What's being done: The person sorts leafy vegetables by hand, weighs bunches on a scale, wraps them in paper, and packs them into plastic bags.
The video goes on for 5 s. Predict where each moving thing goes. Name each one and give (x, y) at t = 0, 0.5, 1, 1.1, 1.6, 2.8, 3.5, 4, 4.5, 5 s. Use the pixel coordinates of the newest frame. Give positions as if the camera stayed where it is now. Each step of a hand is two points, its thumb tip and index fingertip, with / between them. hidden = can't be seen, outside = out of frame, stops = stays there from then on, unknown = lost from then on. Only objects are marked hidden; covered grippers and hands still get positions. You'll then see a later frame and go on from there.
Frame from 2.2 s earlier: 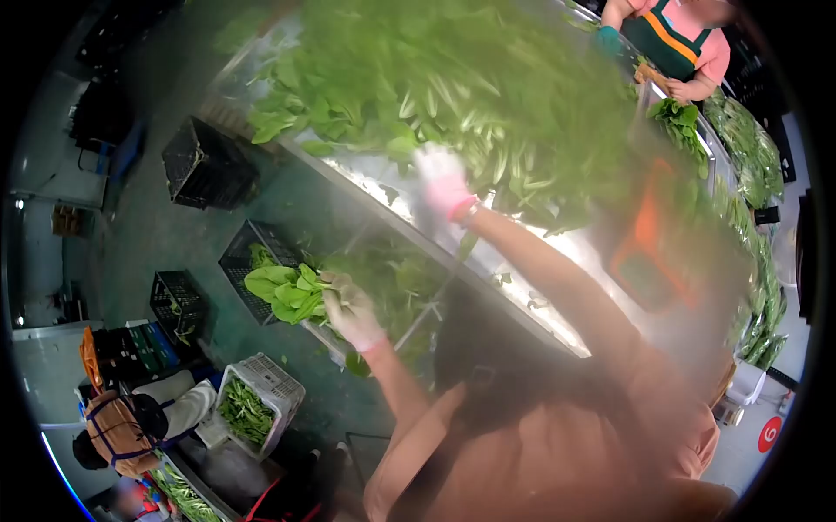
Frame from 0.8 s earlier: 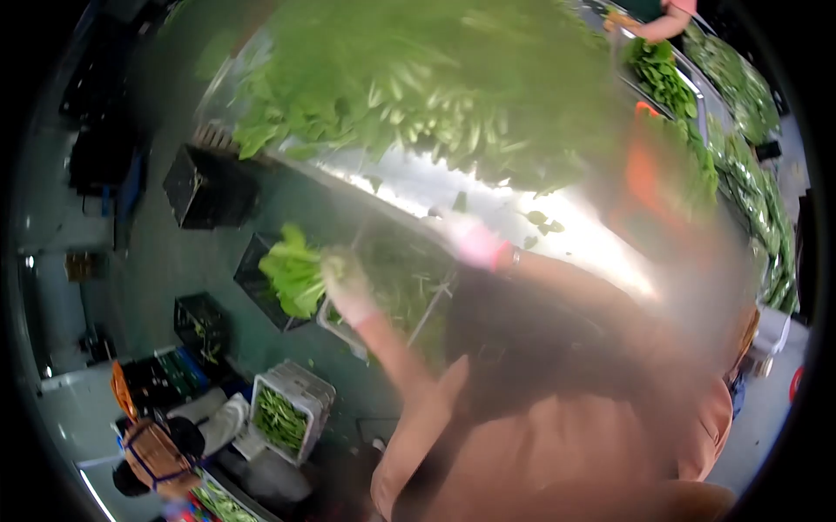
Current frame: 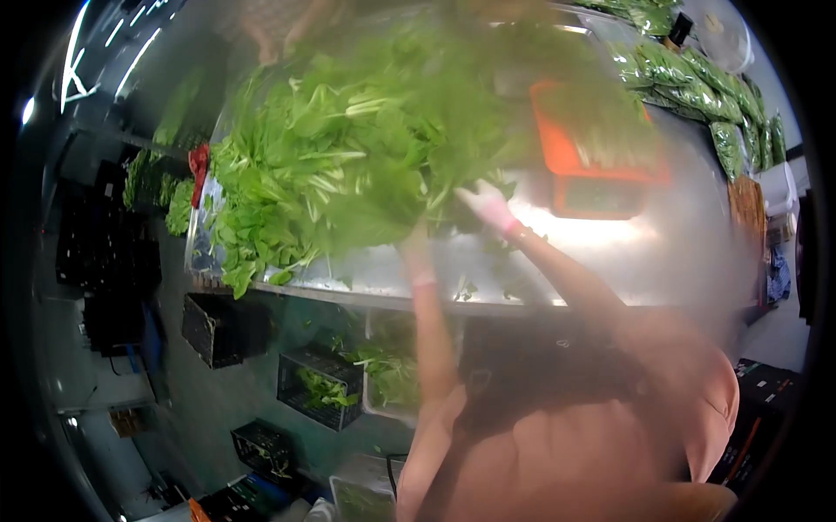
bunch of leafy greens: (381, 209) (379, 212) (360, 247) (353, 263) (362, 284) (338, 302) (362, 300) (319, 367) (313, 373) (386, 272)
left hand: (421, 213)/(409, 204) (414, 217)/(411, 214) (402, 244)/(399, 235) (398, 256)/(395, 247) (402, 272)/(399, 262) (386, 288)/(383, 284) (404, 301)/(393, 289) (353, 352)/(345, 348) (328, 355)/(329, 348) (422, 285)/(426, 277)
right hand: (457, 189)/(464, 189) (479, 167)/(480, 171) (428, 230)/(429, 229) (429, 232)/(432, 225) (410, 278)/(410, 267) (462, 300)/(470, 291) (419, 292)/(422, 273) (390, 299)/(382, 298) (478, 231)/(469, 226) (440, 284)/(422, 278)

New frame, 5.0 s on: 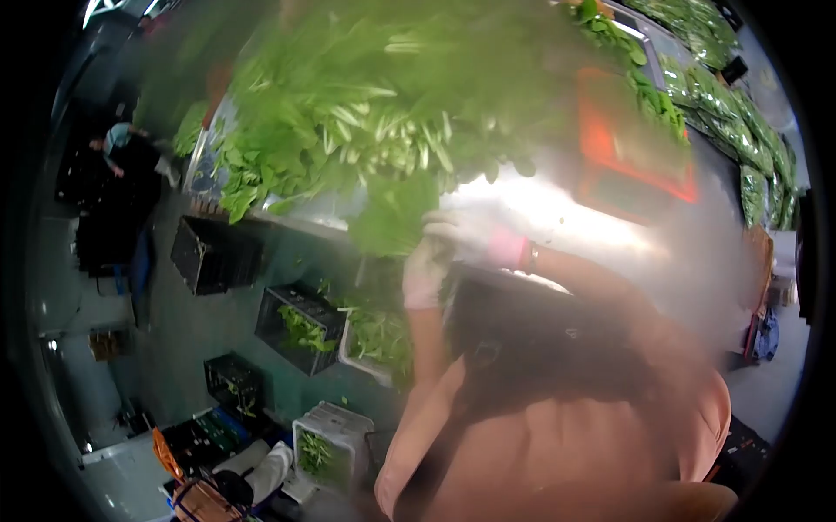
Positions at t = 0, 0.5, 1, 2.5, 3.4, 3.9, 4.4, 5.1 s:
bunch of leafy greens: (395, 217) (358, 218) (370, 191) (449, 213) (598, 159) (625, 76) (609, 84) (644, 94)
left hand: (429, 237)/(435, 231) (385, 236)/(391, 229) (394, 204)/(399, 199) (474, 221)/(479, 208) (602, 222)/(600, 197) (632, 121)/(621, 122) (592, 108)/(582, 95) (607, 121)/(582, 101)
right hand: (451, 239)/(434, 229) (500, 132)/(517, 120) (523, 65)/(512, 69) (551, 216)/(547, 218) (587, 213)/(610, 153) (615, 127)/(634, 98) (612, 132)/(618, 126) (658, 126)/(656, 121)

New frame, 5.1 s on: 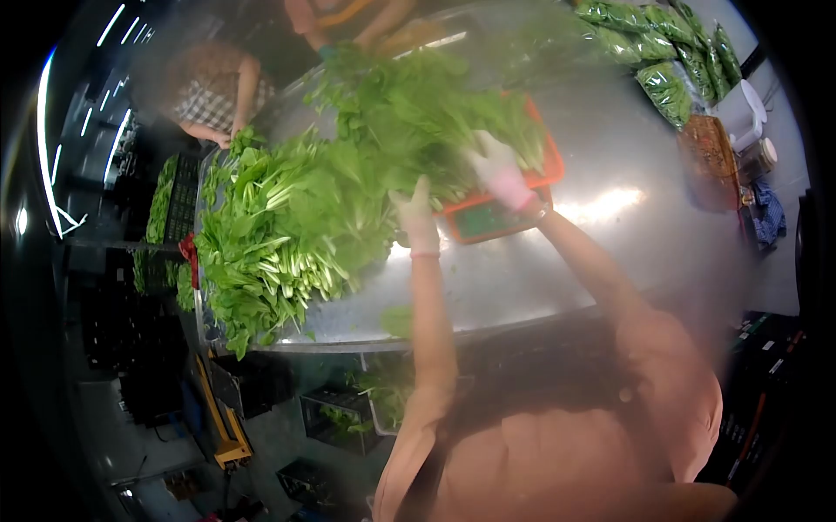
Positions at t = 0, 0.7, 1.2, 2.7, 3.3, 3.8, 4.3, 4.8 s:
bunch of leafy greens: (425, 137) (466, 153) (466, 153) (466, 153) (466, 153) (466, 153) (462, 134) (467, 146)
leafy vegetable stalk: hidden (479, 172) (435, 278) (463, 170) (466, 139) (448, 153) hidden hidden
left hand: (422, 177)/(403, 170) (424, 196)/(399, 189) (437, 316)/(425, 306) (348, 406)/(336, 408) (381, 299)/(376, 294) (454, 192)/(439, 196) (448, 183)/(440, 186) (428, 219)/(424, 219)
right hand: (464, 148)/(468, 139) (493, 214)/(491, 214) (474, 295)/(470, 282) (506, 179)/(510, 152) (487, 182)/(494, 175) (474, 183)/(479, 175) (468, 164)/(473, 148) (509, 183)/(512, 169)

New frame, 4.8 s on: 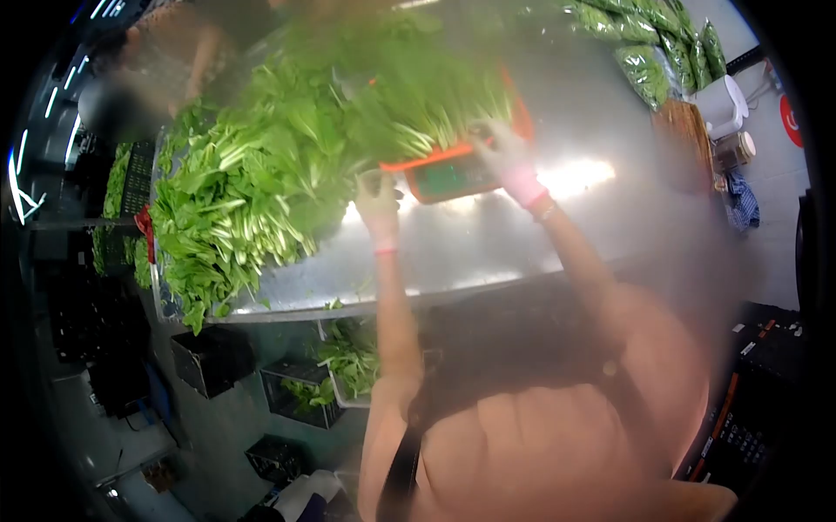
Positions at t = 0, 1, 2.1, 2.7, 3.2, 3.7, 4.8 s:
bunch of leafy greens: (431, 107) (431, 107) (431, 107) (434, 96) (422, 93) (431, 88) (411, 69)
brown wrapping sheet: (684, 146) (684, 146) (687, 132) (655, 167) stops
left hand: (387, 175)/(382, 176) (336, 271)/(331, 269) (398, 113)/(346, 122) (401, 113)/(349, 111) (397, 116)/(348, 112) (412, 113)/(363, 100) (414, 101)/(409, 100)
right hand: (475, 139)/(478, 126) (641, 152)/(653, 143) (699, 146)/(698, 137) (487, 160)/(495, 102) (447, 143)/(436, 98) (475, 98)/(503, 78) (432, 81)/(428, 73)

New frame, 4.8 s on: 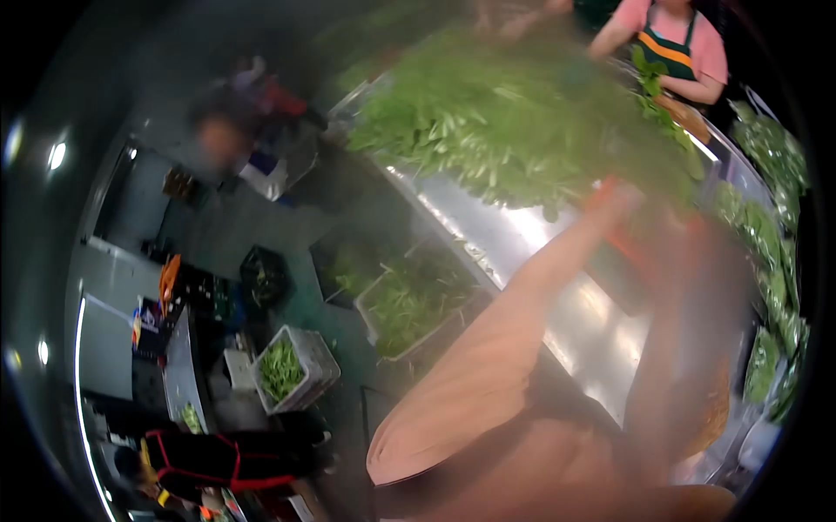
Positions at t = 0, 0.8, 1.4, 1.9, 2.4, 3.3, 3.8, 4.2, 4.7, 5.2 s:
bunch of leafy greens: (660, 183) (677, 200) (663, 207) (667, 199) (724, 362) (703, 399) (709, 401) (702, 403) (696, 404) (698, 387)
left hand: (645, 200)/(642, 196) (660, 204)/(661, 204) (653, 213)/(658, 206) (645, 227)/(651, 214) (705, 373)/(709, 368) (695, 401)/(689, 382) (697, 388)/(687, 366) (703, 381)/(699, 366) (669, 419)/(702, 378) (671, 399)/(702, 359)
right hand: (664, 203)/(666, 197) (682, 220)/(677, 223) (677, 219)/(675, 213) (646, 231)/(679, 207) (699, 377)/(714, 384) (669, 405)/(666, 409) (677, 395)/(660, 396) (677, 402)/(669, 396) (675, 421)/(665, 414) (678, 429)/(680, 425)

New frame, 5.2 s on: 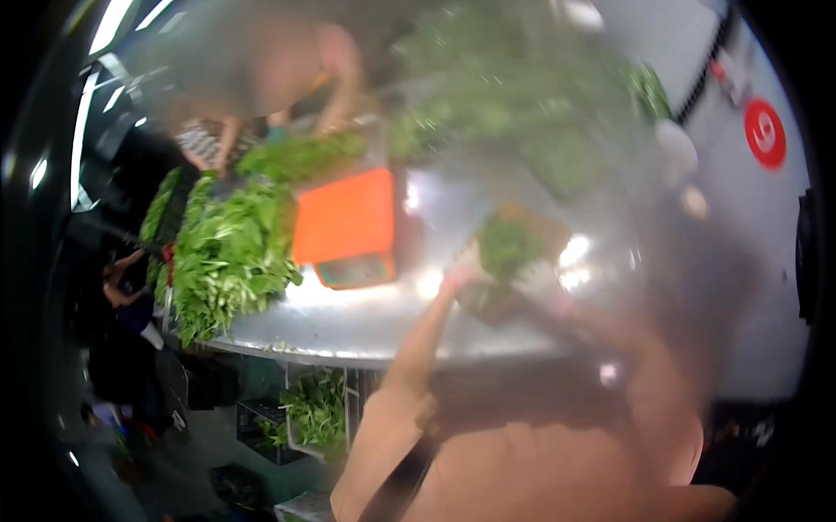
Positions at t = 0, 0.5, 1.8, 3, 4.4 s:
bunch of leafy greens: (504, 248) (491, 243) hidden (440, 226) hidden
brown wrapping sheet: (509, 258) (497, 252) (512, 263) (474, 268) (646, 361)
left hand: (496, 280)/(484, 232) (476, 262)/(474, 239) (491, 287)/(485, 262) (471, 268)/(461, 257) (593, 281)/(590, 276)
right hand: (522, 288)/(518, 285) (485, 263)/(473, 255) (492, 280)/(493, 257) (450, 263)/(458, 209) (647, 319)/(638, 315)

